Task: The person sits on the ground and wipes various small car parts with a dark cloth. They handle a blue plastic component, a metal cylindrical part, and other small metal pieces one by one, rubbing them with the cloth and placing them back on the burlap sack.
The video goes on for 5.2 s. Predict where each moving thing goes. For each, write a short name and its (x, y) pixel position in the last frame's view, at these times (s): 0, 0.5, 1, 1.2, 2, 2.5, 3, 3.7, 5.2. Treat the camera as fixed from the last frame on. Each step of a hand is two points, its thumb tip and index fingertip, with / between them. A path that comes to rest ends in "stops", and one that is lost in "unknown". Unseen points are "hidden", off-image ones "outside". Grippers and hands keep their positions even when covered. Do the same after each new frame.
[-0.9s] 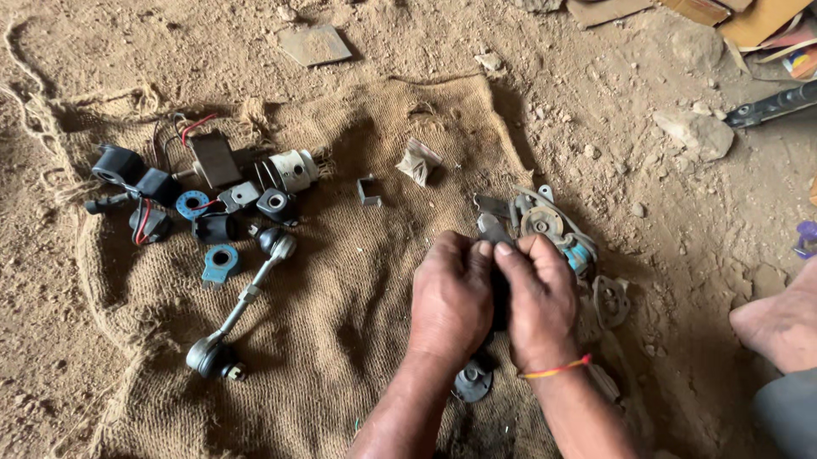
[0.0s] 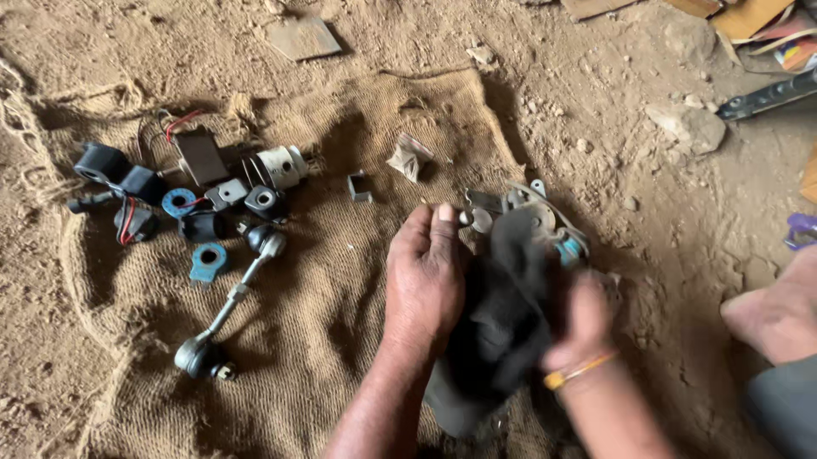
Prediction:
dark cloth: (495, 325) (497, 331) (473, 347) (498, 317) (502, 288) (499, 293) (506, 288) (509, 272) (518, 274)
small metal cylindrical part: (462, 218) hidden hidden hidden hidden hidden hidden hidden (489, 219)
left hand: (447, 207)/(463, 233) (442, 212)/(441, 230) (442, 210)/(438, 223) (466, 228)/(453, 238) (459, 247)/(448, 239) (462, 266)/(454, 252) (474, 269)/(466, 248) (470, 225)/(457, 245) (478, 226)/(480, 210)
right hand: (525, 265)/(496, 258) (546, 300)/(485, 290) (500, 298)/(449, 292) (519, 281)/(484, 269) (458, 280)/(457, 254) (455, 302)/(454, 281) (496, 266)/(468, 244) (470, 254)/(479, 223) (549, 243)/(498, 221)

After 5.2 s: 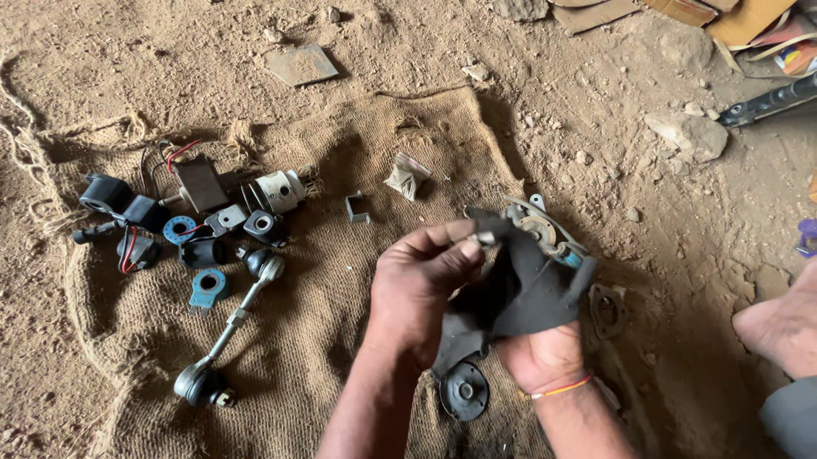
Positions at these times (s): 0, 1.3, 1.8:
dark cloth: (517, 293) (461, 353) (461, 353)
left hand: (475, 246)/(476, 230) (472, 238)/(476, 223) (472, 235)/(490, 245)
right hand: (548, 260)/(495, 239) (497, 250)/(495, 231) (489, 253)/(492, 224)

